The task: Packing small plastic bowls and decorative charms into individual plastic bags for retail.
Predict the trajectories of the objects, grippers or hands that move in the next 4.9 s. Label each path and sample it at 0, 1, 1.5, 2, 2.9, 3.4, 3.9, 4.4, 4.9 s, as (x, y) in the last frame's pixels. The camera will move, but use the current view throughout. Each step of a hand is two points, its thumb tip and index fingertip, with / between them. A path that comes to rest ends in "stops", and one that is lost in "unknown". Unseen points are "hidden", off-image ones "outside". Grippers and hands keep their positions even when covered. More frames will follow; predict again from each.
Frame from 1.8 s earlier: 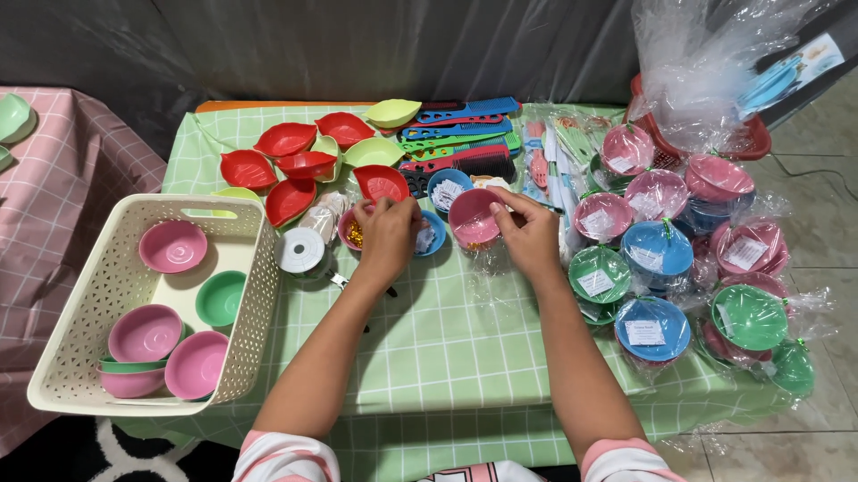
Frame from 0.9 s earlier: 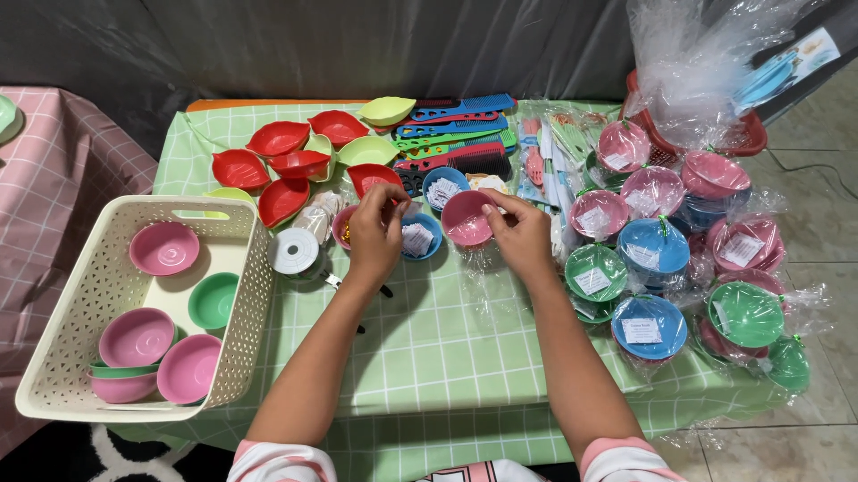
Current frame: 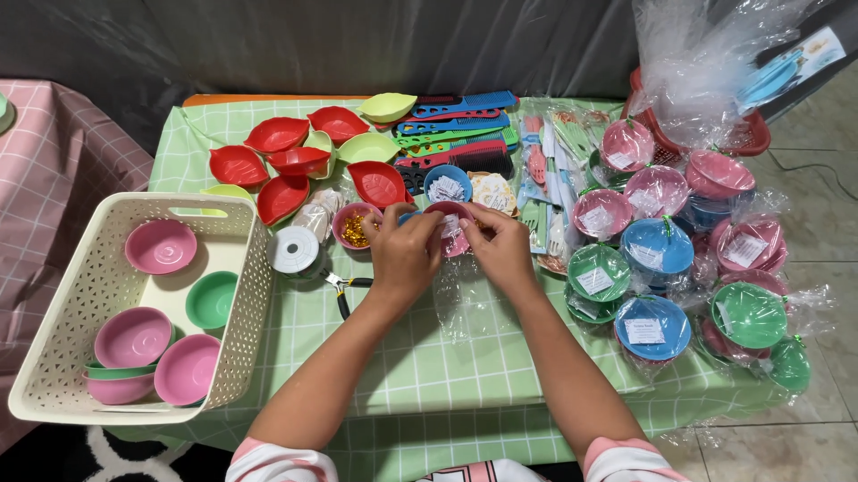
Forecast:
pink bowl in clear plastic bag: (450, 229) (458, 220) (462, 223) (461, 220) (454, 234) (459, 236) (450, 230) (461, 224) (472, 224)
small white paper label: (450, 228) (458, 221) (460, 222) (461, 221) (456, 235) (459, 238) (454, 235) (462, 228) (472, 229)
left hand: (436, 226)/(442, 217) (448, 228)/(443, 189) (448, 229)/(443, 202) (440, 217)/(443, 198) (443, 217)/(442, 207) (446, 223)/(446, 206) (438, 214)/(436, 197) (444, 215)/(450, 208) (447, 221)/(447, 198)
right hand: (462, 225)/(460, 204) (478, 212)/(471, 185) (483, 210)/(474, 192) (479, 206)/(474, 185) (471, 216)/(461, 200) (470, 212)/(457, 198) (470, 222)/(465, 195) (486, 210)/(468, 190) (506, 201)/(482, 190)

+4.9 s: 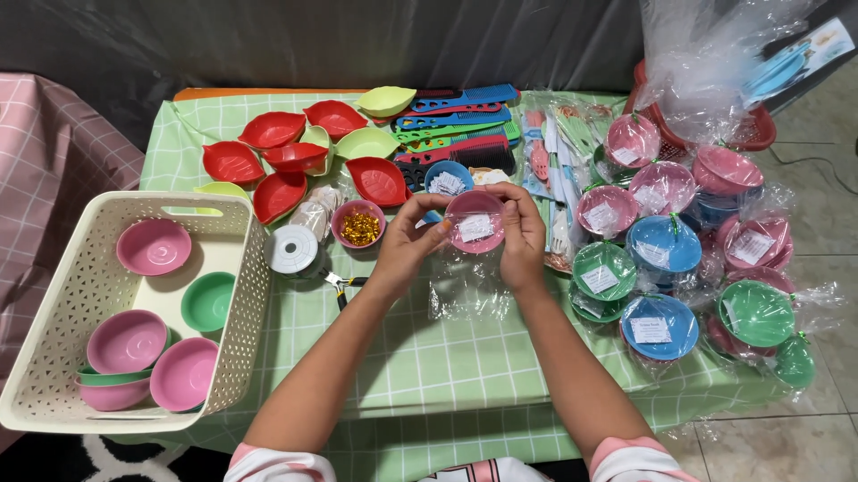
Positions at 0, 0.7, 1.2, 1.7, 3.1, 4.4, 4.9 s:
pink bowl in clear plastic bag: (475, 222) (462, 232) (464, 232) (474, 228) (445, 237) (442, 266) (454, 250)
small white paper label: (475, 228) (458, 240) (461, 240) (469, 239) (452, 248) hidden (446, 247)
left hand: (450, 220)/(449, 195) (451, 224)/(452, 196) (450, 222)/(455, 200) (445, 220)/(449, 218) (428, 209)/(427, 211) (428, 210)/(427, 217) (497, 281)/(450, 199)
right hand: (511, 199)/(486, 188) (485, 225)/(479, 218) (486, 213)/(482, 218) (497, 202)/(477, 198) (479, 215)/(474, 215) (439, 264)/(449, 207) (474, 223)/(478, 213)

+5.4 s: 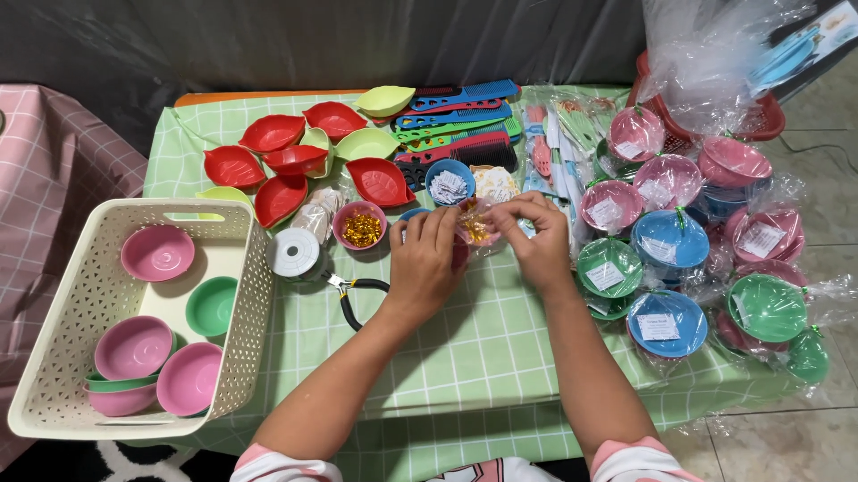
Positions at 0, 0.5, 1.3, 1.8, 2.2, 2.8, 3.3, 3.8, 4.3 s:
pink bowl in clear plastic bag: (459, 252) (471, 257) (452, 249) (461, 252) (460, 290) (461, 267) (446, 256) (449, 262) (468, 266)
small white paper label: hidden hidden (456, 264) (466, 262) (471, 296) (464, 275) (441, 264) (448, 276) (470, 282)
left hand: (461, 251)/(456, 207) (481, 261)/(468, 217) (488, 263)/(450, 218) (446, 221)/(424, 188) (423, 204)/(409, 177) (409, 200)/(410, 180) (448, 220)/(448, 212) (402, 196)/(410, 192) (407, 214)/(406, 214)
right hand: (493, 212)/(489, 218) (516, 196)/(542, 173) (534, 191)/(548, 164) (472, 234)/(466, 210) (465, 277)/(451, 234) (468, 257)/(460, 231) (458, 227)/(445, 222) (455, 233)/(441, 229) (468, 234)/(450, 236)

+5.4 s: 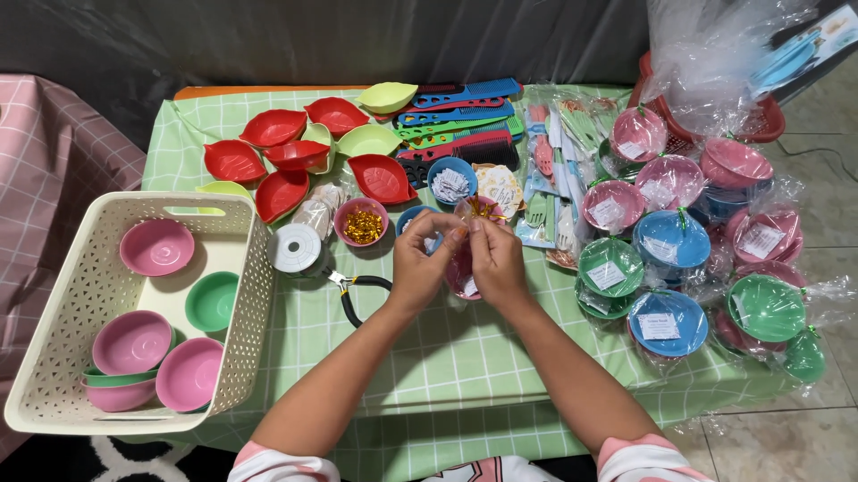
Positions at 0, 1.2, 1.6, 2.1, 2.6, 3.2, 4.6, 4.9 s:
pink bowl in clear plastic bag: (463, 273) (467, 252) (462, 252) (463, 261) (462, 273) (464, 279) (460, 265) (463, 261)
small white paper label: (471, 287) (471, 261) (465, 260) (468, 271) (467, 283) (464, 284) (457, 270) (458, 268)
left hand: (466, 228)/(466, 224) (462, 228)/(449, 205) (454, 222)/(454, 217) (453, 224)/(448, 217) (448, 220)/(450, 218) (477, 252)/(451, 195) (467, 245)/(471, 230) (465, 247)/(467, 233)
right hand: (476, 224)/(464, 240) (482, 219)/(480, 235) (479, 220)/(468, 229) (467, 233)/(470, 248) (460, 240)/(471, 256) (456, 249)/(462, 257) (464, 228)/(446, 199) (461, 230)/(452, 235)

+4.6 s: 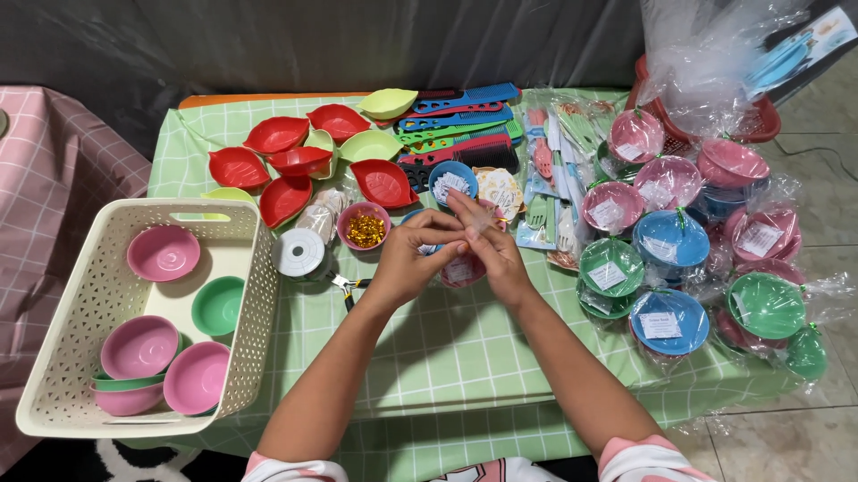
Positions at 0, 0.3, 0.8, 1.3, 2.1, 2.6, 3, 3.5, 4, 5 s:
pink bowl in clear plastic bag: (461, 266) (464, 263) (485, 257) (522, 278) stops
small white paper label: (459, 272) (460, 269) (492, 278) (519, 286) stops
black-handled cutting pliers: (349, 288) (349, 288) (349, 288) (349, 288) (349, 288) (349, 288) (349, 288) (353, 289) (368, 296) (360, 283)
white spool of green twist tie: (300, 254) (300, 254) (300, 254) (300, 254) (304, 259) (308, 268) (305, 275) stops
left hand: (468, 246)/(472, 232) (466, 249)/(468, 235) (471, 236)/(478, 224) (400, 195)/(410, 184) (316, 287)/(320, 245) (338, 277)/(333, 262) (349, 280)/(349, 280) (339, 276)/(338, 277) stops
right hand: (465, 230)/(446, 202) (462, 232)/(453, 237) (482, 236)/(488, 228) (509, 244)/(506, 206) (337, 295)/(326, 254) (356, 259)/(360, 257) (372, 254)/(375, 256) (369, 307)/(379, 299) (385, 318)/(386, 300) (355, 288)/(351, 276)

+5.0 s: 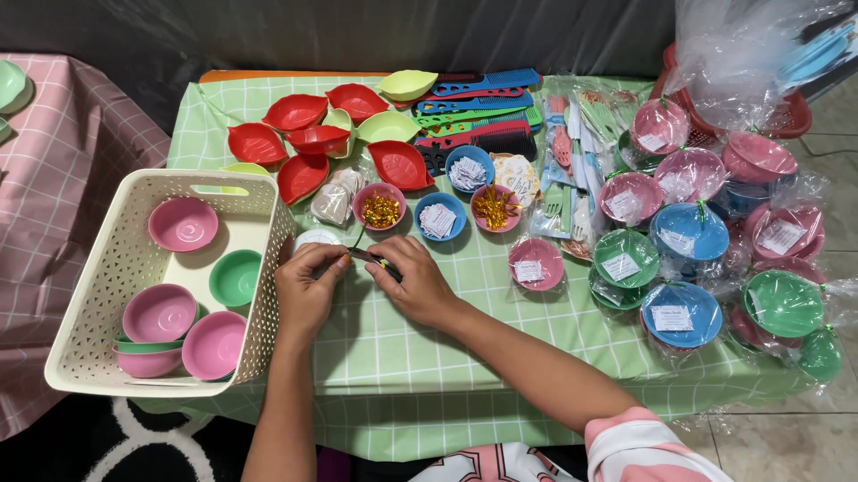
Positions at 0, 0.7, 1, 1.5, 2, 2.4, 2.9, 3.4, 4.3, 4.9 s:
pink bowl in clear plastic bag: (536, 264) (536, 264) (536, 264) (536, 264) (536, 264) (536, 264) (537, 264) (524, 240) (479, 243) (475, 256)
small white paper label: (528, 270) (528, 270) (528, 270) (528, 270) (528, 270) (528, 270) (529, 271) (508, 265) (471, 255) (467, 270)
black-handled cutting pliers: (374, 260) (374, 261) (363, 256) (378, 272) (358, 278) (370, 277) stops
green twist tie piece: (358, 240) (359, 241) (372, 250) (369, 260) (351, 246) (379, 253) (533, 301) (552, 289) (498, 208) (477, 207)
left hand: (347, 256)/(348, 254) (349, 259)/(351, 260) (345, 260)/(351, 260) (363, 259)/(364, 243) (349, 247)/(349, 247) (379, 255)/(381, 254) (519, 266)/(519, 256) (524, 230)/(526, 218) (495, 213)/(487, 204) (486, 209)/(447, 187)
right hand: (368, 265)/(364, 254) (363, 264)/(373, 271) (365, 260)/(371, 285) (372, 277)/(380, 270) (351, 286)/(355, 267) (395, 255)/(378, 246) (546, 285)/(538, 291) (557, 275)/(557, 283) (489, 216)/(491, 220) (483, 228)/(482, 229)

